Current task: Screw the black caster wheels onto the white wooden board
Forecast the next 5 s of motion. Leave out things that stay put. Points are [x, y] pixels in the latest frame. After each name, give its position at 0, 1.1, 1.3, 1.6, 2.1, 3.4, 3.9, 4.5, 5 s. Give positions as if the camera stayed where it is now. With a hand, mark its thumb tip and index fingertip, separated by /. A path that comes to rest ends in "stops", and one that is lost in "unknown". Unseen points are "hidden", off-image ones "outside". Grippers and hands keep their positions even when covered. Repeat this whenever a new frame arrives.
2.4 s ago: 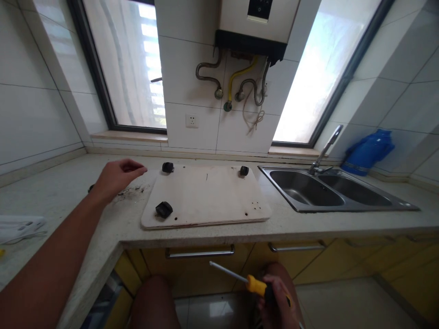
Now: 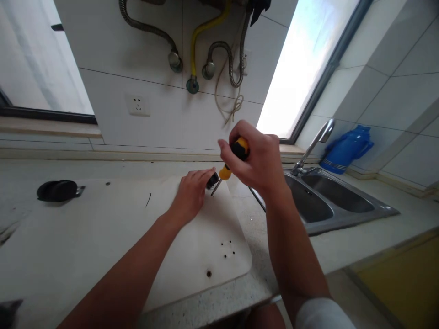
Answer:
yellow and black screwdriver: [229, 165] [216, 163] [216, 163] [217, 162] [217, 163] [215, 159] [212, 160] [217, 161] [219, 161]
left hand: [200, 186]/[216, 173] [202, 186]/[211, 185] [202, 186]/[213, 182] [202, 186]/[216, 177] [203, 187]/[217, 176] [203, 176]/[210, 167] [211, 177]/[211, 177] [212, 179]/[214, 178] [213, 179]/[215, 178]
right hand: [220, 141]/[231, 147] [205, 154]/[215, 157] [205, 152]/[214, 157] [206, 150]/[214, 154] [201, 144]/[213, 155] [205, 146]/[198, 133] [203, 152]/[193, 133] [208, 149]/[196, 139] [209, 147]/[198, 135]

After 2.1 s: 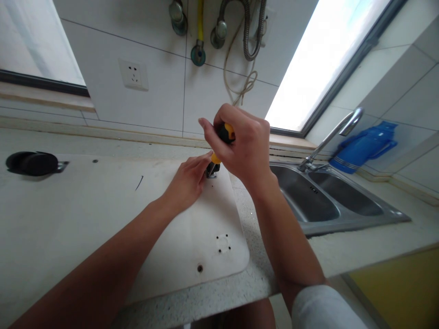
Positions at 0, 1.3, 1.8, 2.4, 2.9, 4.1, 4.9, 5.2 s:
left hand: [201, 174]/[218, 163] [202, 161]/[212, 152] [212, 163]/[212, 164] [213, 166]/[215, 165] [214, 166]/[216, 166] [214, 175]/[215, 165] [212, 165]/[211, 165] [213, 166]/[213, 166]
right hand: [201, 119]/[216, 135] [207, 122]/[199, 106] [204, 129]/[191, 103] [210, 125]/[196, 110] [212, 123]/[198, 106] [195, 141]/[200, 136] [207, 138]/[202, 124] [200, 134]/[217, 128]

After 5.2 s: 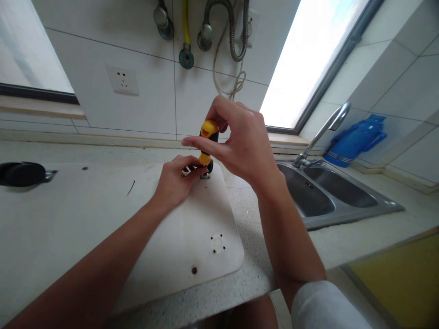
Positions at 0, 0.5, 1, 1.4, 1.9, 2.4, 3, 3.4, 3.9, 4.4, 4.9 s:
yellow and black screwdriver: [208, 143] [209, 144] [209, 144] [210, 144] [213, 147] [208, 145] [209, 144] [207, 145] [204, 143] [204, 151] [248, 167]
left hand: [205, 167]/[205, 167] [205, 167]/[205, 167] [205, 168]/[206, 168] [205, 168]/[207, 168] [205, 170]/[207, 167] [204, 170]/[206, 167] [205, 170]/[207, 168] [204, 169]/[209, 169] [206, 168]/[209, 166] [205, 174]/[208, 170] [203, 176]/[211, 168]
right hand: [185, 136]/[203, 129] [188, 141]/[194, 134] [195, 148]/[192, 129] [195, 146]/[195, 132] [200, 151]/[193, 132] [201, 150]/[205, 140] [189, 145]/[212, 141] [194, 151]/[200, 143] [188, 136]/[204, 140] [186, 144]/[199, 138] [277, 143]/[269, 155]

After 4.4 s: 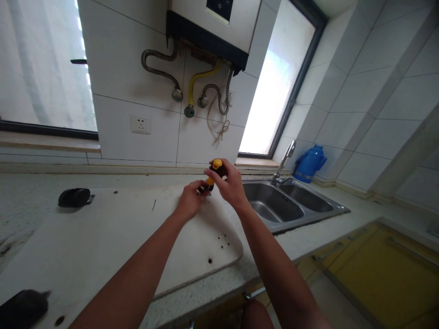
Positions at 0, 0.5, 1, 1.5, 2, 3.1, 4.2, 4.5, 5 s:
yellow and black screwdriver: [214, 174] [239, 183] [242, 184] [240, 184] [241, 184] [237, 181] [233, 171] [229, 169] [225, 170]
left hand: [209, 191]/[211, 188] [207, 193]/[213, 186] [199, 191]/[212, 185] [197, 191]/[210, 184] [197, 189]/[209, 180] [197, 189]/[209, 181] [200, 188]/[210, 180] [214, 188]/[219, 184] [212, 185]/[216, 185]
right hand: [205, 170]/[210, 166] [254, 168]/[251, 175] [254, 172]/[254, 178] [252, 172]/[254, 178] [253, 172]/[255, 177] [243, 178]/[256, 164] [226, 176]/[235, 163] [219, 179]/[220, 174] [217, 181]/[216, 174]

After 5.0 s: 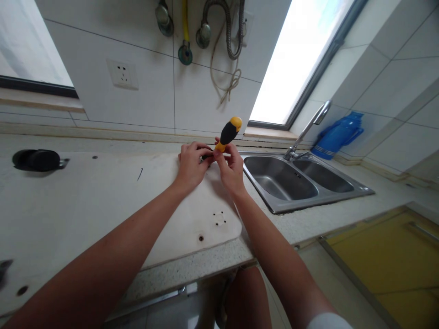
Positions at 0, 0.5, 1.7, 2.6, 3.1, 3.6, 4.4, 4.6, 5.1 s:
yellow and black screwdriver: [226, 136] [223, 138] [225, 138] [240, 148] [243, 162] [247, 186] stops
left hand: [211, 155]/[216, 155] [212, 155]/[214, 156] [211, 155]/[216, 157] [202, 155]/[213, 152] outside/[143, 186] unknown
right hand: [215, 149]/[215, 141] [212, 152]/[213, 146] [211, 153]/[210, 148] [224, 147]/[224, 150] [231, 151]/[234, 151] [234, 175]/[238, 171] [234, 175]/[237, 171] stops

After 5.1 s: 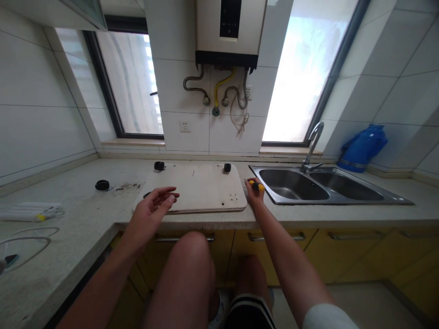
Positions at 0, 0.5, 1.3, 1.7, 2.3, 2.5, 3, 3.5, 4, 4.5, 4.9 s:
black caster wheel: [102, 186] [102, 186] [110, 182] [201, 168] [232, 190] [231, 192] stops
left hand: [178, 194]/[175, 189] [132, 177]/[126, 175] [120, 181]/[112, 177] [205, 172]/[202, 163] [233, 196]/[236, 189] [233, 198]/[236, 189] [233, 199]/[235, 193] [232, 198]/[234, 192] [233, 199]/[232, 188] stops

